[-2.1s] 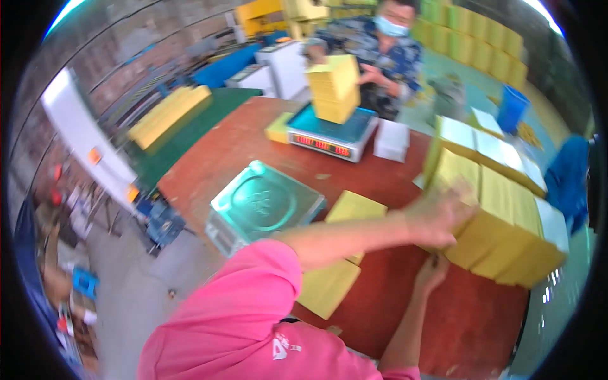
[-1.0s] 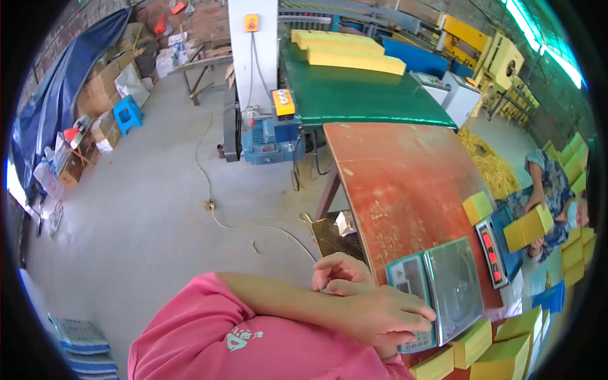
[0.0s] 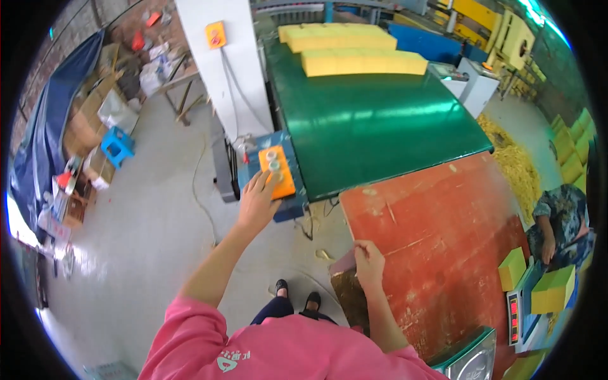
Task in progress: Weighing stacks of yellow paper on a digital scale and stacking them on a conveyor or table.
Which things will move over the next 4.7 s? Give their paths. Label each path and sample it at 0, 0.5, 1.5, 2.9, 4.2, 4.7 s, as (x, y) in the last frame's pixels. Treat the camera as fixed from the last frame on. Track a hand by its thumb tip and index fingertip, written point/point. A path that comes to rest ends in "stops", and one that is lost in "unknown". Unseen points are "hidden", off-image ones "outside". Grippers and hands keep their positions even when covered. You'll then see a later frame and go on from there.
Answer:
right hand: (360, 249)/(358, 245) (368, 245)/(377, 233) (281, 191)/(290, 179) (286, 194)/(290, 178) stops

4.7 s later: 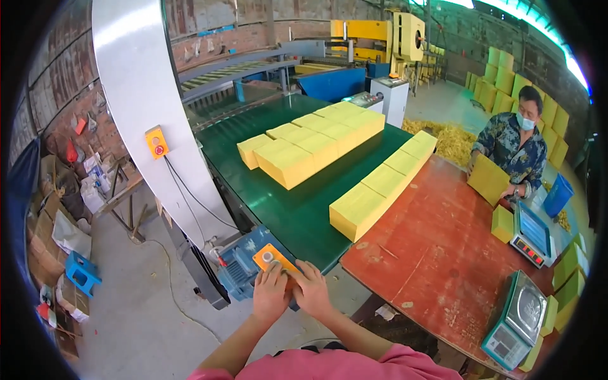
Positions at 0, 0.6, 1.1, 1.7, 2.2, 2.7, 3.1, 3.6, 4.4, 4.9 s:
yellow paper stack: (356, 212) (356, 212) (356, 212) (356, 212) (356, 212) (356, 212) (356, 212) (356, 212) (356, 212) (480, 284)
right hand: (296, 286)/(291, 271) (297, 286)/(290, 270) (297, 287)/(290, 271) (297, 286)/(292, 271) (296, 285)/(290, 271) (296, 286)/(290, 272) (298, 286)/(290, 271) (296, 287)/(289, 271) (440, 295)/(443, 284) (424, 344)/(421, 339)

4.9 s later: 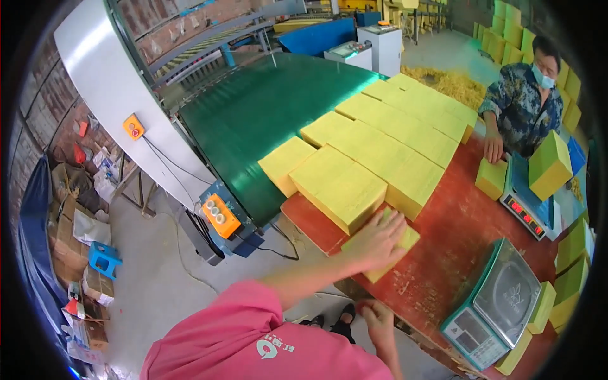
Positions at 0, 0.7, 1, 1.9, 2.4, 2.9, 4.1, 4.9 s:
yellow paper stack: (385, 247) (454, 299) (526, 305) (511, 321) stops
yellow paper stack: (415, 186) (415, 186) (415, 186) (418, 185) (414, 261) (385, 284) (555, 292) (559, 290)
left hand: (403, 250)/(403, 221) (442, 300)/(450, 289) (521, 291)/(529, 292) (423, 197)/(413, 167) (387, 269)/(414, 253) (370, 289)/(371, 276) (562, 266)/(546, 262) (569, 265)/(553, 263)
right hand: (368, 309)/(365, 302) (432, 362)/(461, 344) (518, 329)/(541, 317) (473, 314)/(486, 293) (433, 253)/(437, 243) (396, 296)/(407, 295) (556, 295)/(551, 285) (556, 292)/(552, 286)

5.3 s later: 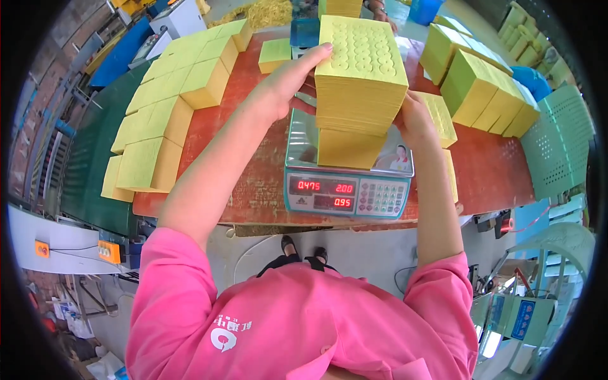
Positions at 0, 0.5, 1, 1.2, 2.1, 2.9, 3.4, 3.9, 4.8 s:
yellow paper stack: (359, 76) (360, 76) (358, 78) (364, 79) (357, 92) stops
thin bunch of yellow paper sheets: hidden hidden hidden hidden (438, 174) (438, 174) (438, 174) (439, 173) (452, 191)
left hand: (333, 47)/(336, 69) (329, 48)/(335, 70) (320, 52)/(324, 70) (304, 58)/(318, 71) (236, 181)/(249, 181) (253, 170)/(265, 174) (419, 217)/(422, 213) (432, 202)/(437, 189) (432, 201)/(426, 202)
right hand: (393, 85)/(380, 87) (394, 86)/(381, 84) (391, 89)/(379, 88) (399, 87)/(386, 83) (405, 204)/(393, 200) (388, 210)/(381, 204) (407, 221)/(401, 216) (453, 237)/(447, 233) (463, 214)/(460, 207)

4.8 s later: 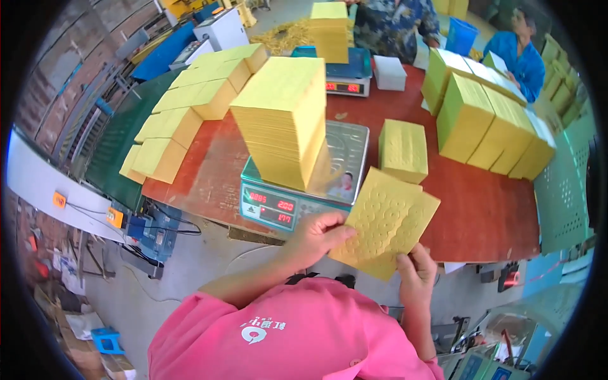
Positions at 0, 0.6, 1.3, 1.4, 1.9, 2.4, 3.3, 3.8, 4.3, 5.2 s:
yellow paper stack: (288, 165) (288, 165) (288, 165) (288, 165) (288, 165) (288, 165) (295, 179) (353, 204) (489, 220) (535, 191)
yellow paper stack: (280, 112) (280, 112) (280, 112) (280, 112) (280, 112) (280, 112) (269, 126) (318, 159) (498, 182) (548, 168)
thin bunch of yellow paper sheets: (383, 223) (285, 73) (286, 84) (289, 85) hidden hidden hidden hidden hidden hidden
left hand: (351, 229)/(351, 230) (255, 68)/(247, 83) (258, 79)/(247, 94) (256, 77)/(246, 94) (204, 106)/(209, 121) (211, 87)/(228, 97) (252, 96)/(266, 106) (282, 127)/(300, 135) (511, 174)/(502, 180) (558, 171)/(548, 173)
right hand: (400, 253)/(397, 244) (305, 72)/(321, 54) (309, 89)/(317, 75) (313, 91)/(320, 76) (353, 142)/(353, 131) (346, 126)/(347, 117) (327, 202)/(322, 199) (367, 221)/(356, 211) (505, 216)/(497, 214) (523, 204)/(534, 203)

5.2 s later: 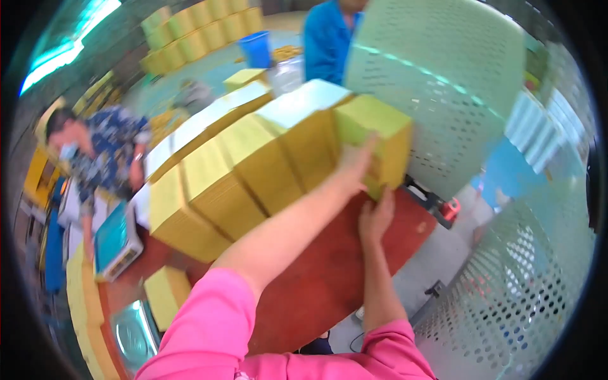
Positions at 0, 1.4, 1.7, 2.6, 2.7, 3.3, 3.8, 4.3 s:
yellow paper stack: (382, 173) (387, 161) stops
yellow paper stack: (376, 133) (390, 130) stops
yellow paper stack: hidden (85, 304) (94, 298) (115, 340) (120, 352) outside outside (117, 327)
yellow paper stack: (78, 286) (78, 286) (84, 270) (110, 301) (114, 312) (117, 350) stops
left hand: (382, 136)/(377, 144) (92, 312)/(91, 308) (92, 287)/(86, 285) (118, 332)/(104, 323) (124, 346)/(109, 335) (141, 379)/(124, 366) outside/(126, 370) (122, 329)/(123, 310)
right hand: (375, 203)/(390, 186) (86, 317)/(81, 306) (84, 273)/(83, 261) (103, 304)/(100, 291) (107, 315)/(103, 301) outside outside (119, 343)/(101, 323)

